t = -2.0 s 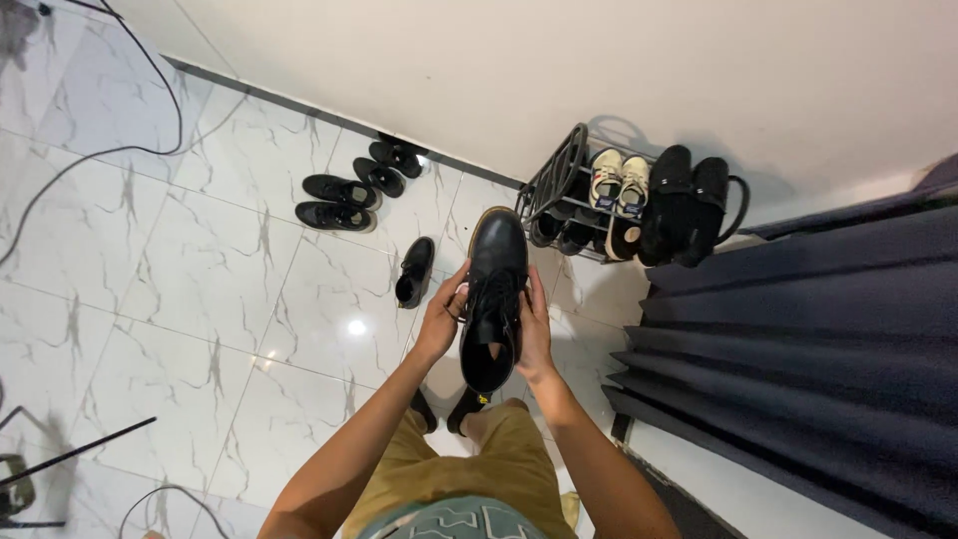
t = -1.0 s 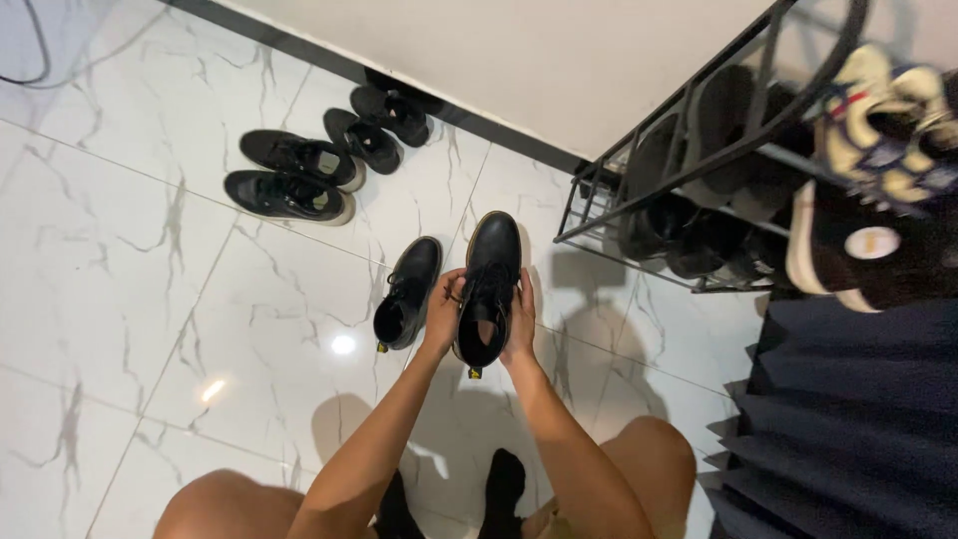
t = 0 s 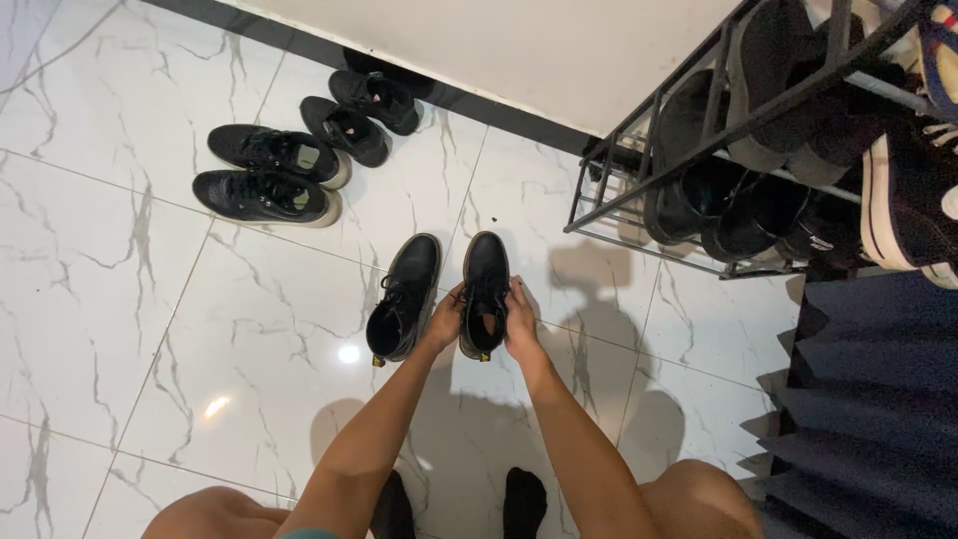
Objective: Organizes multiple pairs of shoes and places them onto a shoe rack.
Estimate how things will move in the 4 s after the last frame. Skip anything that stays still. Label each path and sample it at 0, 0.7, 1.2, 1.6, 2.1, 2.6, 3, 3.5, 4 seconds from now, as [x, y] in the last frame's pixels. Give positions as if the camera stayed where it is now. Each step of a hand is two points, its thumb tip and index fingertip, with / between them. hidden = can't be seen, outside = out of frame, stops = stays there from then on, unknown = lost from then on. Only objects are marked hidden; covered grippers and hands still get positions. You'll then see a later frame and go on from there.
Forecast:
black leather lace-up boot with yellow heel tab: [484, 293] [483, 315] stops
black leather lace-up boot with yellow heel tab: [404, 298] [404, 298] [404, 298] [404, 298] [406, 319] [380, 318] [335, 317] hidden hidden
left hand: [467, 302]/[472, 280] [432, 304]/[412, 261] [391, 325]/[359, 292] [383, 327]/[380, 320] [394, 341]/[392, 317] [364, 366]/[363, 326] [272, 426]/[301, 343] unknown
right hand: [508, 293]/[510, 277] [442, 309]/[458, 277] [404, 346]/[412, 308] [391, 347]/[409, 313] [416, 356]/[414, 316] [394, 365]/[410, 320] [408, 455]/[394, 336] unknown

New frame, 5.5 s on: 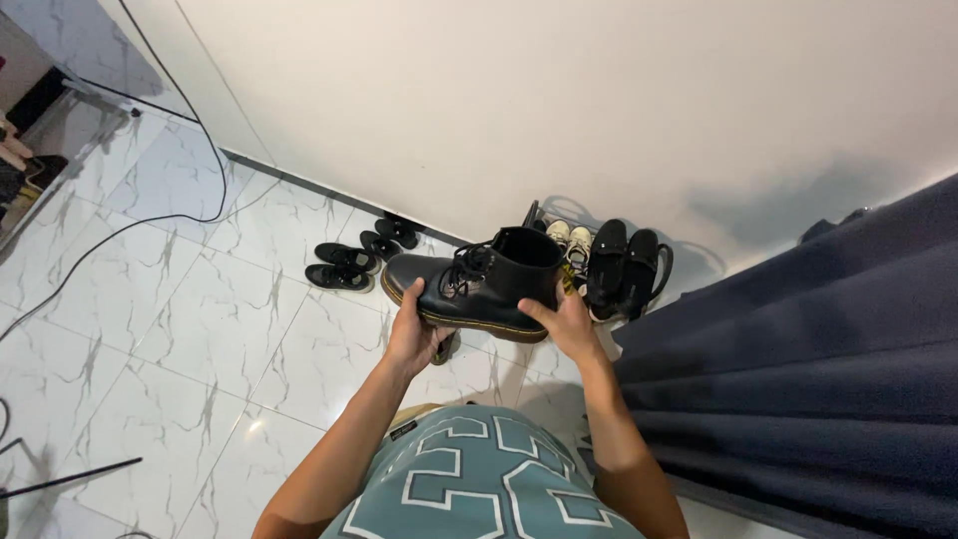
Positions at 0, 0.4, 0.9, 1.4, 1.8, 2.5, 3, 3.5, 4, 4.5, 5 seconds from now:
black leather lace-up boot with yellow heel tab: [479, 287] [484, 288] [483, 283] [487, 275] [491, 279] [486, 294] [473, 298] [471, 294] [489, 280] [502, 269] [500, 275]
left hand: [417, 282]/[448, 287] [422, 283]/[449, 285] [400, 275]/[424, 272] [402, 285]/[414, 282] [401, 286]/[424, 286] [387, 287]/[434, 292] [384, 280]/[436, 288] [382, 288]/[430, 295] [408, 301]/[409, 287] [421, 296]/[445, 280] [416, 303]/[474, 295]
right hand: [521, 306]/[529, 270] [530, 299]/[539, 275] [542, 278]/[543, 258] [553, 257]/[540, 257] [573, 256]/[549, 256] [568, 283]/[545, 271] [539, 296]/[526, 290] [533, 300]/[528, 279] [543, 277]/[555, 262] [557, 257]/[552, 251] [554, 261]/[548, 251]

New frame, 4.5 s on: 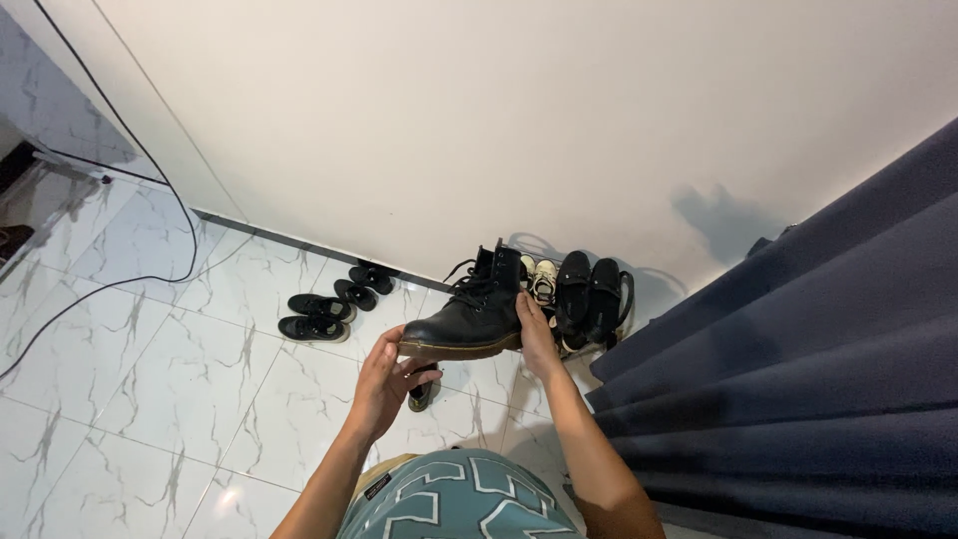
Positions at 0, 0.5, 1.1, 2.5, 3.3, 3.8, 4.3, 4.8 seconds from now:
black leather lace-up boot with yellow heel tab: [470, 311] [468, 317] [477, 323] [477, 326] [474, 340] [479, 346] [474, 341] [473, 327]
left hand: [391, 346]/[415, 327] [385, 353]/[444, 339] [429, 374]/[443, 330] [456, 360]/[440, 316] [431, 341]/[412, 309] [421, 335]/[416, 307] [427, 338]/[410, 303] [450, 349]/[437, 316]
right hand: [524, 295]/[519, 289] [521, 299]/[516, 289] [507, 299]/[507, 289] [496, 299]/[476, 303] [488, 311]/[453, 326] [498, 356]/[487, 322] [489, 322]/[462, 319] [491, 302]/[478, 291]

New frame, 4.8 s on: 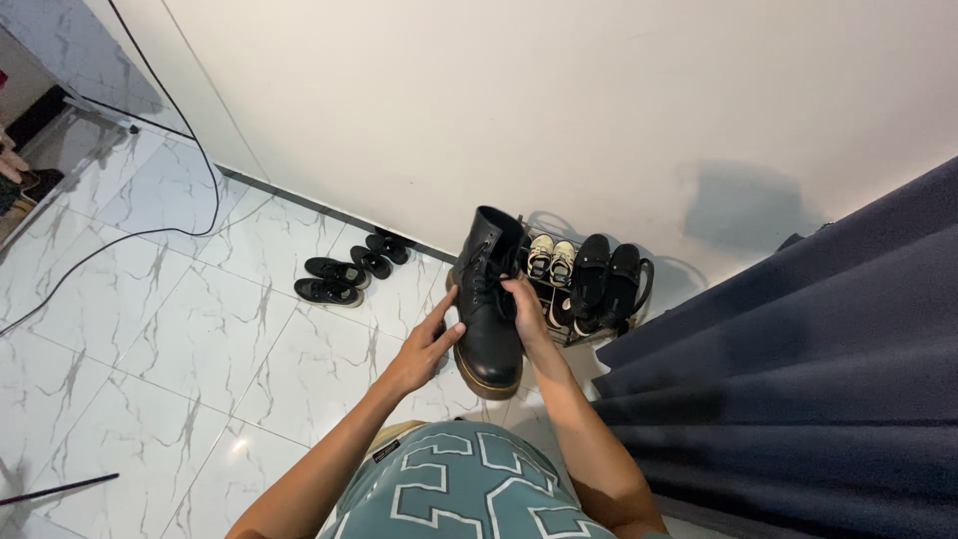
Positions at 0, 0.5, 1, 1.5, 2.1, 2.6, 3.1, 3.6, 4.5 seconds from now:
black leather lace-up boot with yellow heel tab: [486, 305] [479, 303] [472, 316] [463, 336] [455, 337] [455, 331] [461, 316] [474, 304] [488, 305]
left hand: [462, 326]/[451, 291] [464, 343]/[455, 296] [447, 356]/[447, 305] [425, 370]/[443, 314] [410, 367]/[441, 320] [407, 358]/[439, 321] [423, 353]/[438, 311] [454, 348]/[446, 300] [442, 296]/[430, 257]
right hand: [508, 283]/[495, 271] [494, 285]/[503, 245] [518, 273]/[515, 254] [522, 276]/[511, 264] [520, 284]/[508, 271] [526, 281]/[513, 269] [506, 289]/[509, 265] [491, 294]/[489, 270] [512, 295]/[496, 283]

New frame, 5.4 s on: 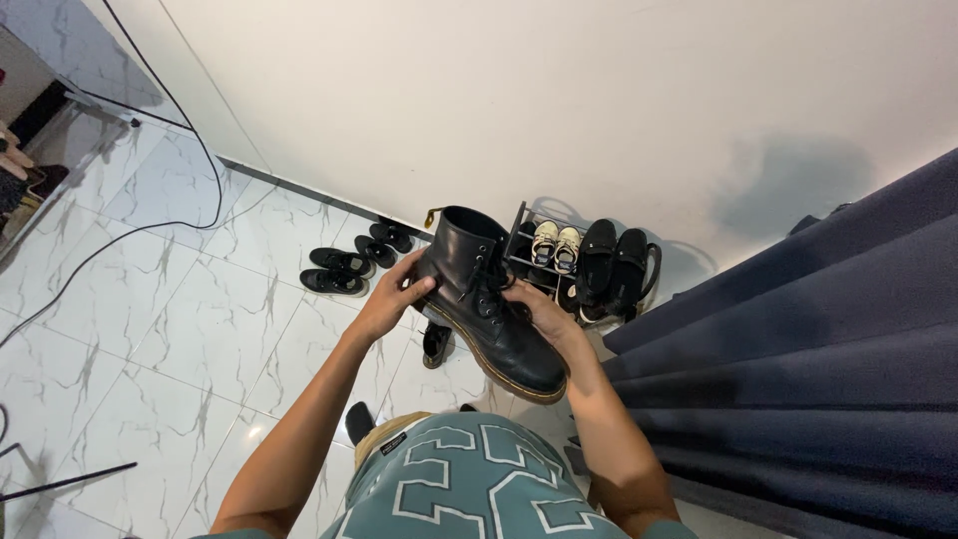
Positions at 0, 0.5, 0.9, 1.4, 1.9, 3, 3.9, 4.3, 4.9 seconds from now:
black leather lace-up boot with yellow heel tab: [484, 304] [459, 290] [446, 275] [459, 276] [480, 280] [440, 316] [416, 297] [420, 308] [419, 317]
left hand: [435, 280]/[432, 250] [410, 284]/[399, 264] [405, 289]/[386, 273] [426, 328]/[416, 296] [461, 363]/[439, 306] [445, 409]/[423, 335] [428, 342]/[404, 312] [427, 346]/[426, 329] [423, 354]/[426, 338]
right hand: [506, 292]/[490, 278] [529, 263]/[491, 272] [555, 249]/[522, 245] [549, 245]/[545, 223] [528, 248]/[546, 228] [473, 291]/[485, 266] [445, 278]/[442, 268] [442, 288]/[440, 280] [441, 305]/[440, 291]

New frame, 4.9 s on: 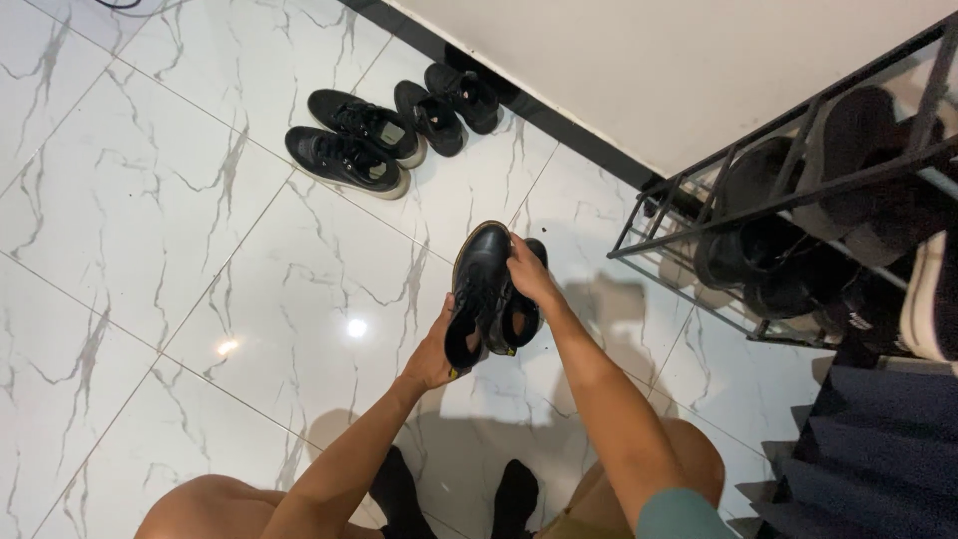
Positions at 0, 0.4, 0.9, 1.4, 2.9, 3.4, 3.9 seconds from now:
black leather lace-up boot with yellow heel tab: [519, 302] [519, 302] [519, 302] [519, 302] [520, 319] [523, 328] [552, 370]
black leather lace-up boot with yellow heel tab: [476, 293] [475, 291] [488, 293] [488, 293] [483, 306] [489, 315] [523, 351]
left hand: [470, 357]/[481, 326] [473, 358]/[447, 292] [443, 339]/[452, 295] [513, 323]/[509, 285] [462, 299]/[461, 292] [467, 305]/[460, 298] [498, 339]/[500, 319]
right hand: [512, 259]/[513, 231] [499, 272]/[500, 248] [485, 300]/[489, 274] [510, 322]/[532, 292] [541, 321]/[530, 317] [544, 332]/[541, 326] [563, 380]/[565, 365]

